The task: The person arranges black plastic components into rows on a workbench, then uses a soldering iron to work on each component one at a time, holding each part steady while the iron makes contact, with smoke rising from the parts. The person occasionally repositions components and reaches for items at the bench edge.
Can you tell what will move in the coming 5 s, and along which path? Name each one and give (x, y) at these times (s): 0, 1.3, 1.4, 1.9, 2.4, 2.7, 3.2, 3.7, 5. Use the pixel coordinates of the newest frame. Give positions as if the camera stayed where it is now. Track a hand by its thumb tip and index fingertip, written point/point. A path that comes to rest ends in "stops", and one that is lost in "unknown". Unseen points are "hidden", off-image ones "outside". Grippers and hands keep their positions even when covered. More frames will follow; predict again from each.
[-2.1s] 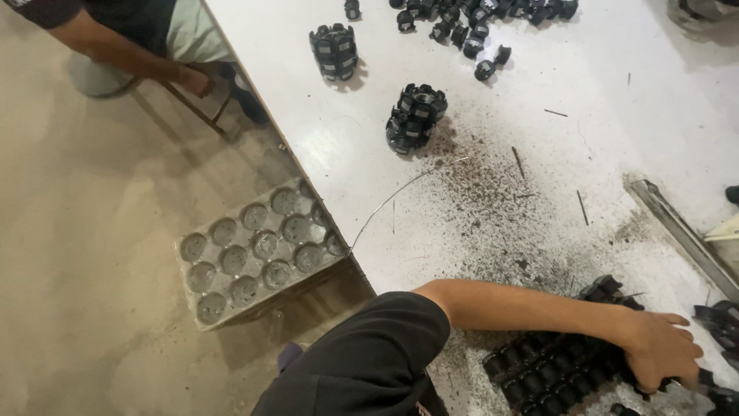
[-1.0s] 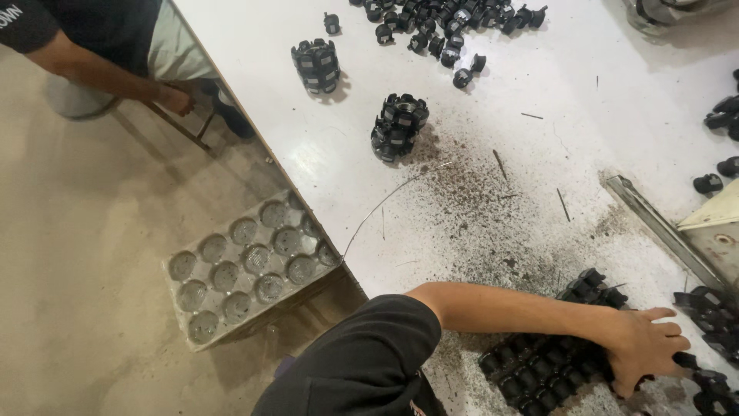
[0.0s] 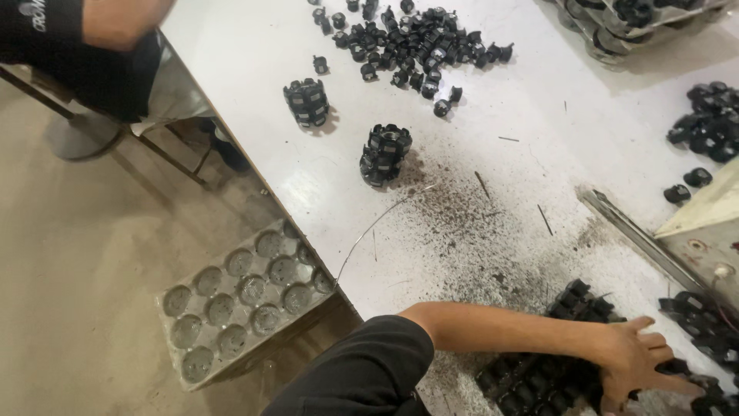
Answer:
black plastic coil bobbin: hidden (658, 361) (658, 361) (633, 411) outside outside hidden hidden outside
left hand: outside/(714, 400) (569, 402)/(637, 362) (569, 402)/(634, 361) (574, 396)/(644, 361) (553, 407)/(563, 409) (552, 404)/(564, 406) outside outside unknown
right hand: (614, 409)/(620, 401) outside outside outside/(626, 407) outside outside outside outside outside

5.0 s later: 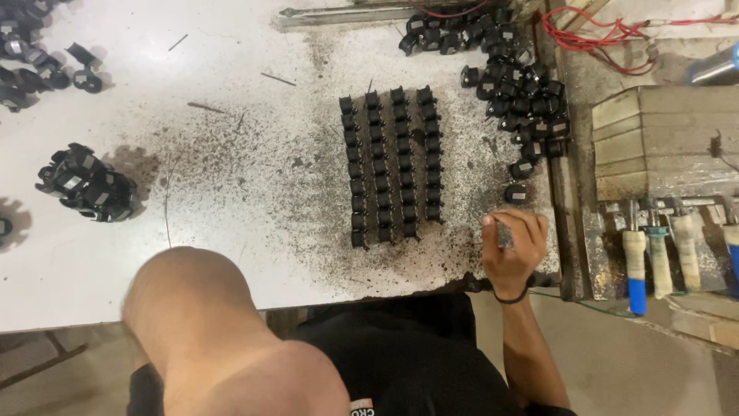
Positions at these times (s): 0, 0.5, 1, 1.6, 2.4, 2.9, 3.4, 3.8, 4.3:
black plastic coil bobbin: (516, 193) (521, 192) (502, 207) (438, 244) (454, 121) (441, 100) (446, 105) hidden hidden
black plastic coil bobbin: hidden hidden hidden hidden (469, 81) (477, 75) (464, 142) (452, 118) (451, 121)
black plastic coil bobbin: hidden hidden hidden hidden hidden hidden (479, 108) (479, 108) (456, 159)
right hand: (488, 214)/(494, 217) (507, 197)/(527, 179) (493, 216)/(510, 201) (449, 259)/(449, 250) (469, 138)/(458, 110) (481, 97)/(471, 82) (481, 154)/(470, 134) (459, 128)/(465, 124) (464, 158)/(468, 153)

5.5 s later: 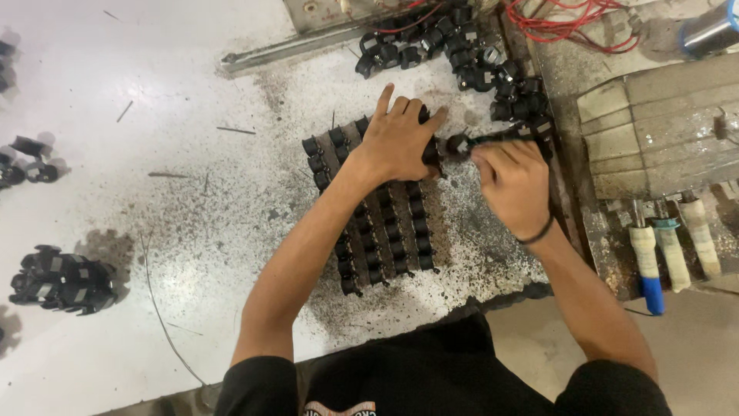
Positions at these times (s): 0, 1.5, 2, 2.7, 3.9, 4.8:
black plastic coil bobbin: (458, 146) (444, 173) stops
black plastic coil bobbin: hidden (458, 164) (442, 205) (438, 186) stops
black plastic coil bobbin: hidden hidden (515, 157) (515, 157) (463, 227) (444, 223)
left hand: (433, 179)/(441, 110) (434, 182)/(442, 112) (433, 199)/(449, 115) (437, 214)/(443, 205) (437, 235)/(443, 224) (438, 250)/(445, 240)
right hand: (478, 150)/(474, 147) (472, 182)/(466, 173) (444, 216)/(454, 210) (454, 230)/(462, 229) (474, 245)/(468, 219) (500, 169)/(505, 161)

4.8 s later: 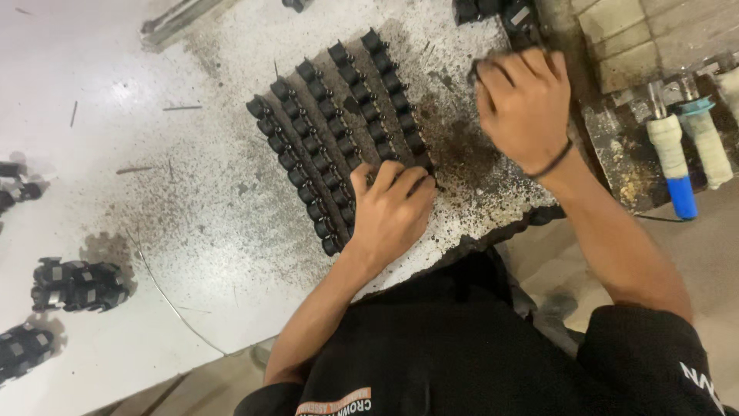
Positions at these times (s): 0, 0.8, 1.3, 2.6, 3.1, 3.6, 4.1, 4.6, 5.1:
blue-handled soldering iron: (670, 155) (670, 155) (670, 155) (670, 155) (670, 155) (670, 155) (670, 155) (670, 155) (669, 186)
thin silver solder wire: (169, 300) (169, 300) (169, 300) (248, 384) (298, 311) (350, 308) (406, 303) (468, 299) (458, 268)
black plastic coil bobbin: (480, 72) (445, 195) (436, 193) hidden hidden hidden hidden hidden hidden
left hand: (424, 192)/(428, 180) (428, 196)/(432, 180) (372, 39)/(375, 23) (261, 360)/(265, 351) (243, 321)/(243, 319) outside (305, 329)/(311, 321) (451, 295)/(459, 291) (500, 253)/(508, 245)
right hand: (484, 83)/(488, 72) (448, 208)/(455, 202) (445, 203)/(447, 181) (251, 385)/(226, 391) (306, 361)/(281, 363) (356, 357)/(331, 349) (419, 353)/(401, 338) (499, 282)/(503, 278) (641, 202)/(673, 200)

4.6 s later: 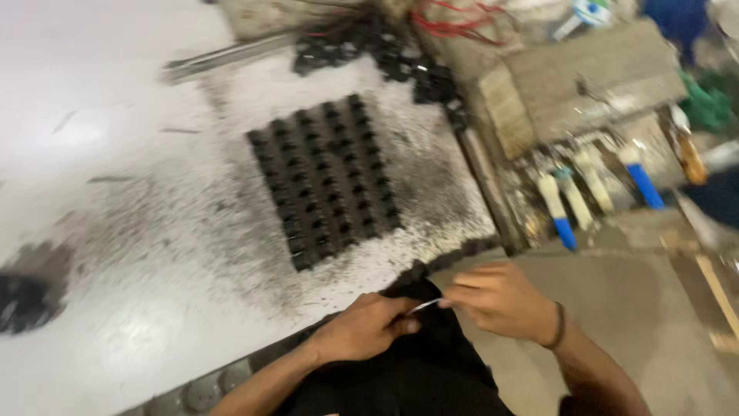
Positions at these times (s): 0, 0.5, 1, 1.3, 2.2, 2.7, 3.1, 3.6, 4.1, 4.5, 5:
blue-handled soldering iron: (554, 206) (558, 229) (457, 214) (500, 245) (514, 285) (503, 278) (514, 266) (514, 256) (497, 265) (504, 233) (499, 250)
thin silver solder wire: (425, 305) (417, 271) (409, 235) (404, 211) (391, 215) (388, 211) (386, 193) (384, 199) hidden hidden hidden
left hand: (407, 319)/(413, 317) (446, 281)/(453, 274) (466, 243)/(474, 239) (403, 240)/(419, 225) (398, 260)/(400, 239) (400, 244)/(404, 230) (387, 232)/(390, 212) (387, 246)/(389, 225) (406, 249)/(405, 233) (379, 210)/(378, 187) (400, 232)/(400, 220)
right hand: (448, 301)/(450, 297) (545, 245)/(564, 243) (435, 282)/(462, 257) (520, 265)/(498, 236) (511, 293)/(520, 278) (506, 287)/(510, 267) (519, 272)/(526, 255) (517, 265)/(530, 247) (496, 270)/(503, 254) (511, 240)/(519, 228) (500, 260)/(504, 240)

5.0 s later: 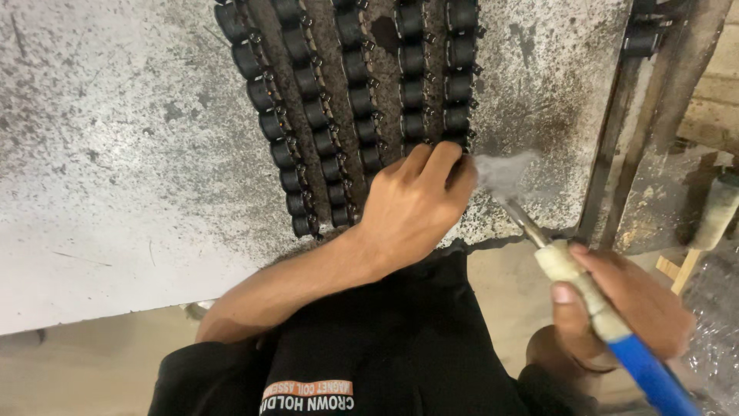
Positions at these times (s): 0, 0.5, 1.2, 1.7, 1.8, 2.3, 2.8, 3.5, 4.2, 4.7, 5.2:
blue-handled soldering iron: (580, 289) (608, 253) (626, 240) (604, 238) (582, 254) (627, 212) (621, 214) (637, 169) (659, 129) (686, 118) (679, 80)
thin silver solder wire: hidden (470, 137) hidden hidden hidden (328, 253) (326, 253) (323, 253) (320, 232) (330, 241) (323, 204)
left hand: (447, 185)/(454, 169) (437, 148)/(458, 113) (431, 149)/(457, 119) (448, 137)/(456, 117) (453, 132)/(464, 109) (441, 83)/(457, 54) (443, 114)/(471, 77) (451, 78)/(461, 61) (440, 31)/(453, 7) (448, 30)/outside outside
right hand: (568, 282)/(585, 251) (607, 257)/(620, 227) (621, 240)/(654, 214) (587, 233)/(611, 200) (572, 242)/(597, 212) (626, 212)/(679, 196) (609, 203)/(636, 171) (618, 162)/(641, 135) (659, 124)/(688, 94) (669, 104)/(676, 72) (675, 72)/(714, 48)

